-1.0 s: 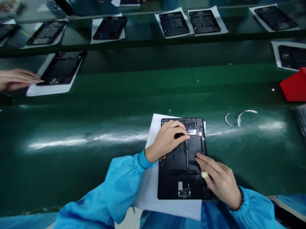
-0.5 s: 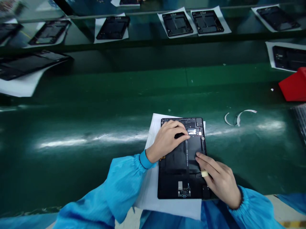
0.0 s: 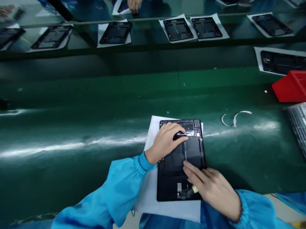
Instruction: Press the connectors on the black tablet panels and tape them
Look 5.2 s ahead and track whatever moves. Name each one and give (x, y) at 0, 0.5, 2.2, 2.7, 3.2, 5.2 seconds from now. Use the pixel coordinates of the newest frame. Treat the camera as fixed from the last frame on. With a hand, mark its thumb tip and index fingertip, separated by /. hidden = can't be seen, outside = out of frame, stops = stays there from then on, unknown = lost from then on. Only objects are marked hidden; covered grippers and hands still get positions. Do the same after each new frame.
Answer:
black tablet panel on white sheet: (181, 160) (181, 160) (144, 68) (128, 37) outside outside
black tweezers with cream tape band: (194, 190) (195, 152) hidden hidden (186, 125) hidden
left hand: (187, 137)/(185, 134) (187, 199)/(189, 175) (134, 65)/(136, 68) (157, 79)/(155, 70) (184, 109)/(185, 99) (182, 109)/(183, 102)
right hand: (194, 178)/(184, 168) (195, 149)/(184, 144) unknown

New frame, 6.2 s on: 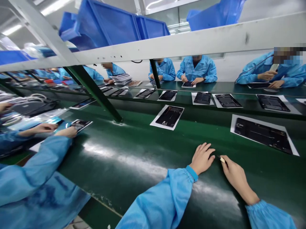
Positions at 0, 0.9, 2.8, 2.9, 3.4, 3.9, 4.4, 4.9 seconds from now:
black tablet panel on white sheet: (262, 134) (262, 134) (262, 134) (262, 134) (262, 134) (225, 129) (204, 172) (216, 192)
black tweezers with cream tape band: (222, 160) (224, 160) (223, 157) (224, 160) (222, 159) (225, 158) (242, 159) (260, 177)
right hand: (223, 161)/(219, 158) (224, 162)/(220, 159) (224, 160)/(219, 157) (224, 161)/(219, 157) (224, 161)/(218, 157) (226, 160)/(220, 156) (241, 158)/(235, 158) (258, 170)/(245, 169)

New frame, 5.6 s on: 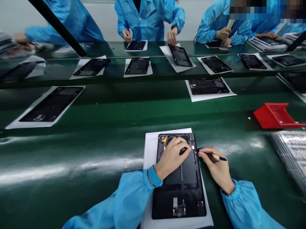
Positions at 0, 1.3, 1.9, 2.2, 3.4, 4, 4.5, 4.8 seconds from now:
black tweezers with cream tape band: (214, 156) (212, 150) (223, 149) (222, 151) (194, 213) (215, 189) (237, 162) (222, 178)
curled white backing strip: hidden hidden hidden hidden (186, 185) (198, 184) (227, 149) (226, 146)
left hand: (189, 148)/(190, 151) (187, 150)/(189, 153) (185, 149)/(188, 145) (179, 149)/(179, 146) (187, 204)/(189, 199) outside/(176, 227) outside (182, 163)/(182, 161)
right hand: (200, 153)/(200, 153) (199, 149)/(200, 149) (214, 145)/(210, 147) (217, 146)/(210, 152) (203, 204)/(185, 193) (211, 186)/(201, 182) (229, 160)/(227, 155) (216, 175)/(212, 171)

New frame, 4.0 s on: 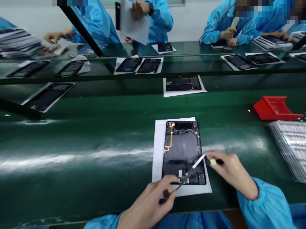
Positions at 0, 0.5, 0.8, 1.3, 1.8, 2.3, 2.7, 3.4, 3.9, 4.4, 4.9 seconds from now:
black tablet panel on white sheet: (184, 152) (184, 152) (184, 152) (184, 152) (184, 152) (184, 152) (184, 152) (184, 152) (184, 152) (183, 155) (185, 98)
black tweezers with cream tape band: (214, 162) (234, 145) (220, 156) (196, 167) (197, 168) (197, 168) (199, 178) (199, 137) (202, 136) (199, 139) (208, 134)
curled white backing strip: (199, 161) (227, 136) (226, 134) stops
left hand: (173, 195)/(180, 186) (180, 220)/(194, 204) (186, 140)/(186, 139) (190, 131)/(188, 132) (190, 132)/(188, 132) (189, 132)/(187, 132) (189, 132)/(187, 132) (186, 154)/(186, 148) (187, 183)/(188, 156) (163, 154)/(167, 148) (174, 98)/(175, 96)
right hand: (210, 160)/(202, 158) (227, 143)/(226, 141) (215, 154)/(212, 151) (199, 163)/(192, 158) (199, 163)/(191, 158) (198, 163)/(191, 158) (200, 168)/(190, 162) (197, 137)/(191, 130) (201, 134)/(197, 129) (198, 139)/(194, 135) (205, 133)/(201, 130)

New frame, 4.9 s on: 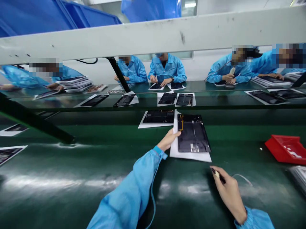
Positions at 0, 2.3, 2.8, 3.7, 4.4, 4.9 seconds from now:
black tablet panel on white sheet: (193, 133) (139, 131) stops
black tweezers with cream tape band: (218, 174) (218, 180) (202, 177) stops
left hand: (182, 132)/(183, 130) outside (182, 177)/(183, 176) (179, 177)/(181, 179) stops
right hand: (214, 173)/(210, 168) (211, 175)/(206, 171) (189, 178)/(189, 176) stops

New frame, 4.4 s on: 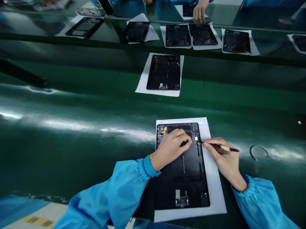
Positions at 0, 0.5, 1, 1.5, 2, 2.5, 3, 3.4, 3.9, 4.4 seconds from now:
black tweezers with cream tape band: (223, 148) (224, 148) (218, 143) (217, 144) (221, 144) (223, 144) (228, 144) (236, 151) outside outside
left hand: (190, 141)/(191, 143) (191, 141)/(191, 143) (190, 141)/(191, 143) (190, 141)/(191, 143) (190, 141)/(191, 143) (191, 140)/(192, 140) (182, 137)/(182, 138) (183, 144)/(183, 140) outside outside
right hand: (206, 144)/(205, 144) (206, 144)/(206, 144) (201, 141)/(200, 141) (201, 141)/(201, 142) (204, 142)/(204, 142) (206, 142)/(206, 142) (209, 141)/(209, 140) (226, 143)/(214, 147) (187, 225)/(171, 214) outside/(171, 218)

